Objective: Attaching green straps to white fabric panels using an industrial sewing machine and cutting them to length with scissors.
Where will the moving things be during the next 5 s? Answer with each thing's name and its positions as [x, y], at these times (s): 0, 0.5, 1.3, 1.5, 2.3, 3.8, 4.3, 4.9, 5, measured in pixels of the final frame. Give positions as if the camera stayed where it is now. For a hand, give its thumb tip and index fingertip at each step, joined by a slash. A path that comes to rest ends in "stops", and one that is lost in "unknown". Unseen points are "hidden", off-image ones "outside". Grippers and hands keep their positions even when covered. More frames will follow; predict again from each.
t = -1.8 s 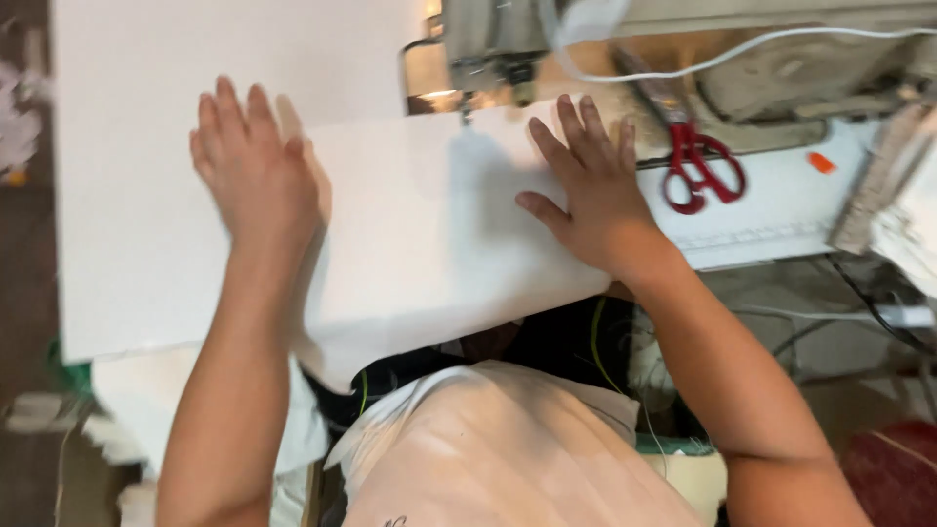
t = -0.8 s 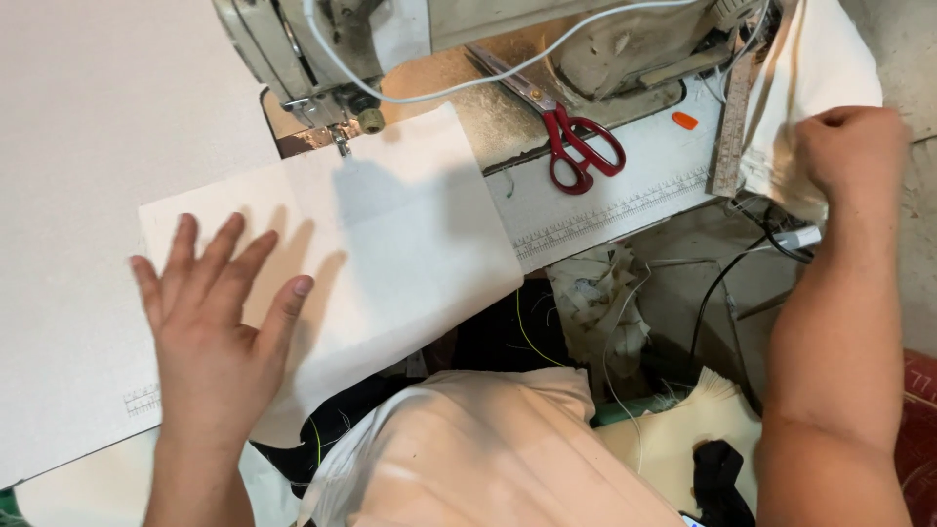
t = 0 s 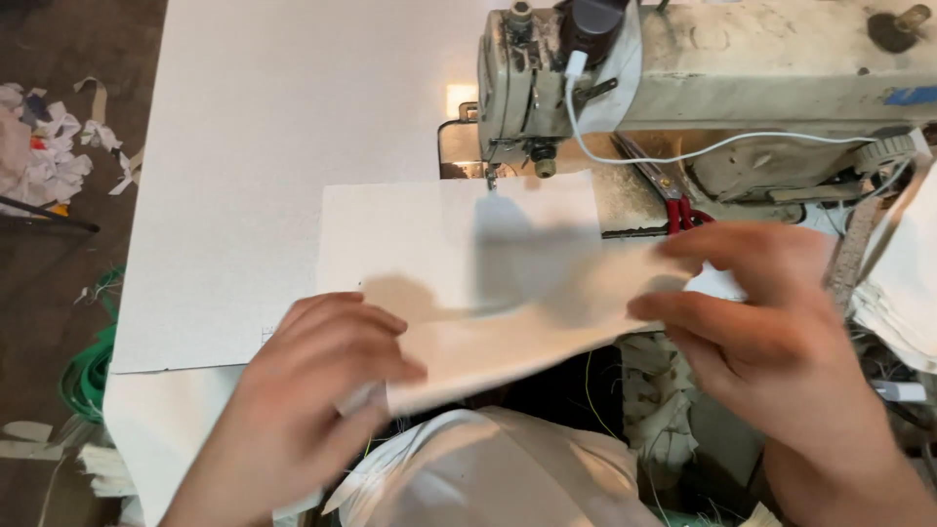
small white fabric pocket piece: [527, 334] [494, 314] [482, 307] [465, 287] [462, 283] [495, 353] [490, 359] [509, 326] [490, 313]
left hand: [413, 407]/[428, 393] [473, 379]/[490, 373] [344, 244]/[277, 198] [441, 295]/[408, 247] [524, 378]/[526, 324] [467, 355]/[456, 350] [515, 323]/[517, 296] [489, 276]/[490, 264] [443, 266]/[445, 252]
right hand: [667, 302]/[636, 310] [562, 298]/[568, 267] [548, 293]/[546, 267] [535, 289]/[539, 262] [529, 251]/[556, 261] [554, 295]/[566, 297] [529, 311]/[545, 313] [536, 335]/[539, 314] [540, 328]/[547, 312]

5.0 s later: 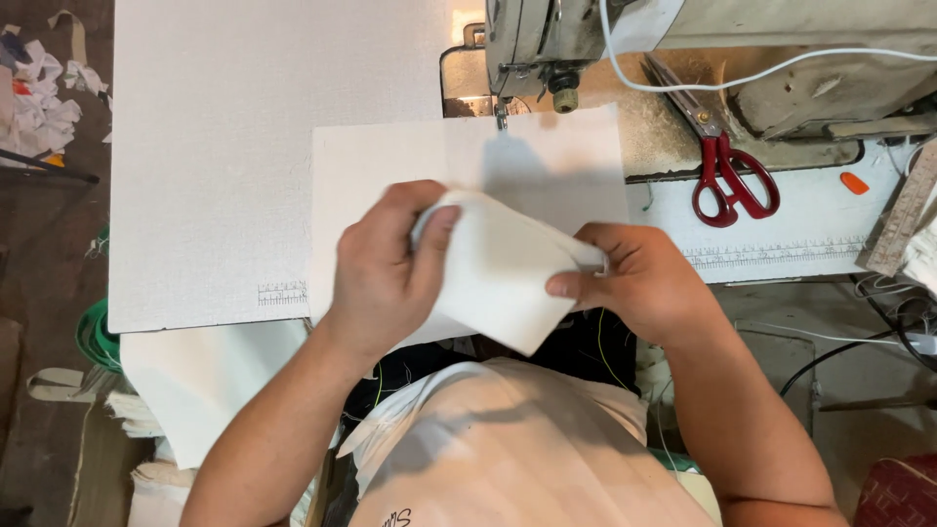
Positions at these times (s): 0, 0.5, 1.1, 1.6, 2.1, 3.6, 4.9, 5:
small white fabric pocket piece: [501, 271] [454, 263] [461, 334] [438, 309] [443, 294] [454, 289] [485, 270] [484, 270]
left hand: [448, 216]/[450, 199] [380, 241]/[384, 235] [437, 296]/[448, 286] [380, 258]/[386, 246] [360, 258]/[369, 255] [356, 274]/[365, 269] [445, 234]/[424, 253] [443, 236]/[424, 254]
right hand: [556, 282]/[564, 265] [533, 258]/[552, 220] [495, 344]/[480, 242] [481, 319]/[499, 301] [494, 285]/[508, 286] [544, 262]/[548, 255] [559, 244]/[544, 242] [555, 241]/[547, 231]

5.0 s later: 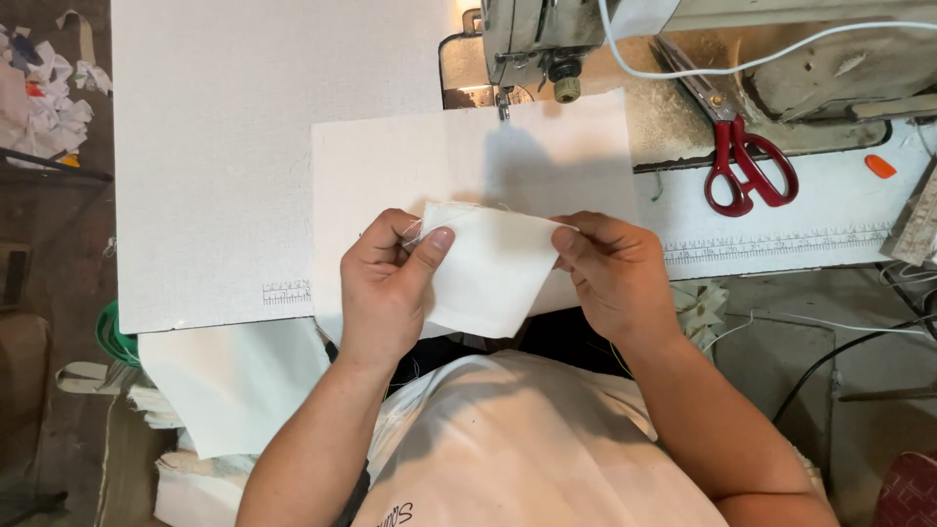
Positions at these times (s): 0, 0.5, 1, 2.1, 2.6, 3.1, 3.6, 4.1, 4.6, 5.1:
small white fabric pocket piece: [488, 266] [525, 296] [558, 323] [542, 319] [529, 345] [536, 328] [512, 326] [494, 251] [521, 327] [473, 207]
orange tailor's chalk: [880, 165] [880, 165] [880, 165] [688, 248] [579, 261] [877, 162] stops
left hand: [443, 234]/[424, 252] [540, 280]/[541, 220] [592, 288]/[596, 255] [566, 239]/[565, 238] [569, 273]/[571, 276] [556, 293]/[584, 255] [496, 307]/[509, 205] [491, 310]/[482, 274] [415, 354]/[418, 338] [395, 168]/[391, 128]
right hand: [560, 235]/[552, 225] [544, 258]/[536, 255] [588, 272]/[591, 257] [701, 252]/[705, 233] [596, 258]/[593, 250] [853, 156]/[866, 136] [533, 279]/[519, 261] [569, 246]/[564, 235] [627, 292]/[620, 274] [557, 185]/[572, 136]

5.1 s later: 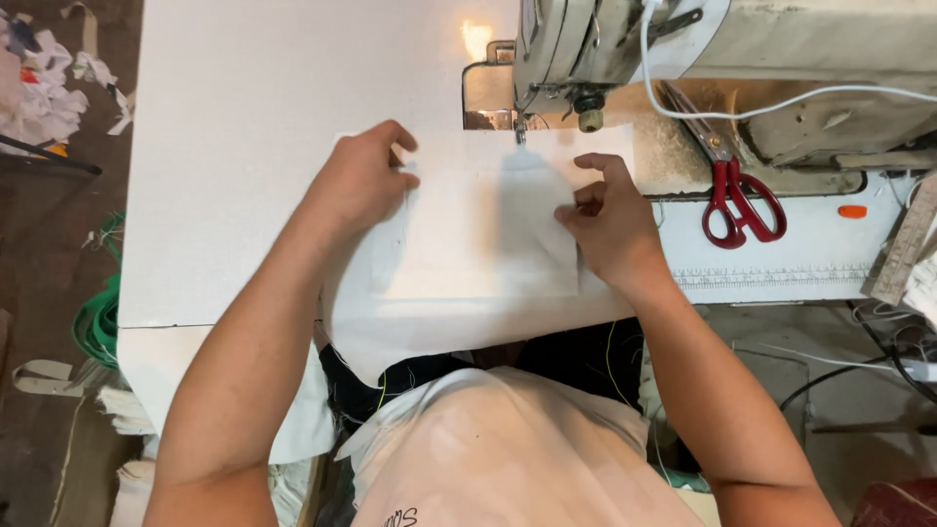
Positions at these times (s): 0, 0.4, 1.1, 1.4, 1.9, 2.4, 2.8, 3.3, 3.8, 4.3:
left hand: [410, 185]/[409, 146] [403, 141]/[398, 106] [462, 155]/[458, 129] [476, 184]/[472, 166] [474, 176]/[466, 169] [469, 157]/[464, 159] stops
right hand: [565, 211]/[581, 168] [563, 181]/[575, 150] [522, 247]/[525, 188] [540, 249]/[537, 203] [575, 205]/[573, 193] [558, 273]/[551, 237] [570, 266]/[555, 244] [568, 241]/[564, 232] [581, 254]/[576, 253] [575, 207]/[576, 191]

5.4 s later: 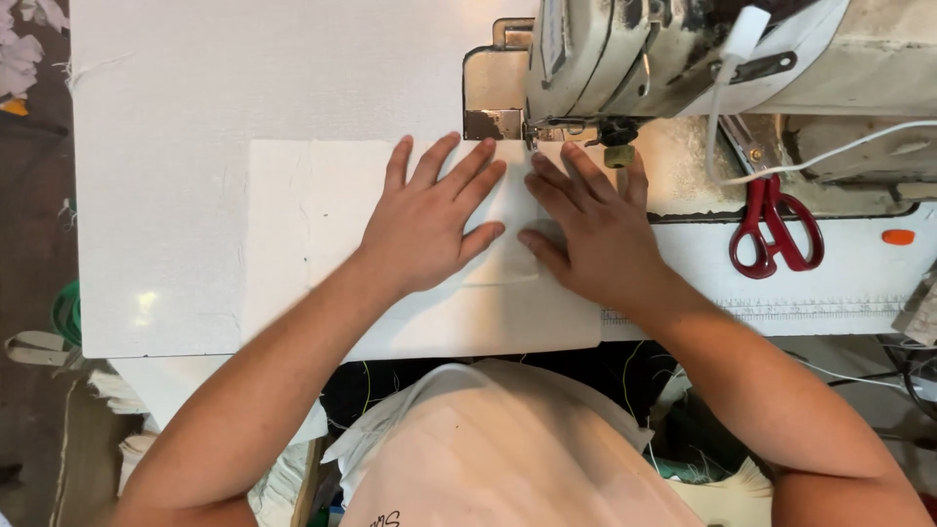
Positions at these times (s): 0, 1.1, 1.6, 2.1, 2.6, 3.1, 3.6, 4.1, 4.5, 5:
green strap: hidden hidden hidden hidden [113, 343] outside outside [469, 472] [506, 319] [526, 283]
left hand: [502, 226]/[499, 166] outside [252, 353]/[251, 358] [263, 264]/[263, 265] [71, 332]/[70, 331] outside outside [419, 506]/[413, 490] [500, 197]/[501, 183] [525, 135]/[522, 135]
right hand: [522, 235]/[530, 182] [542, 231]/[547, 175] [558, 218]/[555, 168] [552, 222]/[547, 165] [542, 237]/[543, 179] outside outside [519, 485]/[516, 484] [529, 361]/[518, 330] [534, 269]/[530, 251]

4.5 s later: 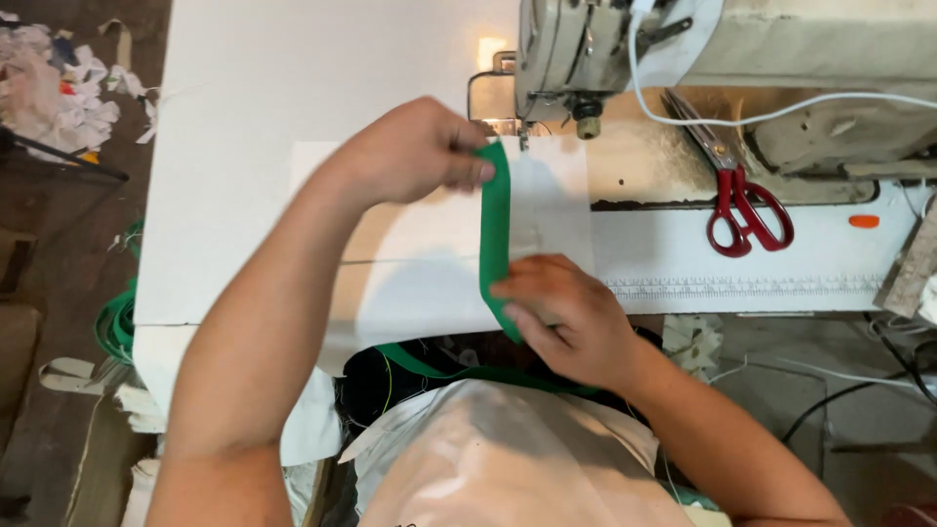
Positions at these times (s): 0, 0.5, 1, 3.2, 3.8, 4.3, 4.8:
small white fabric pocket piece: [436, 217] [436, 217] [436, 217] [409, 196] [404, 182] [421, 185] [421, 185]
green strap: [495, 271] [518, 263] [517, 266] [518, 264] [517, 264] [520, 272] [519, 292]
left hand: [489, 170]/[491, 161] [515, 139]/[513, 141] [509, 155]/[508, 153] [518, 205]/[512, 163] [517, 206]/[515, 158] [528, 302]/[503, 287] [505, 307]/[486, 237]
right hand: [514, 303]/[503, 271] [524, 247]/[520, 230] [527, 262]/[514, 249] [832, 170]/[872, 132] [803, 181]/[826, 154] [564, 234]/[557, 217] [535, 271]/[511, 264]

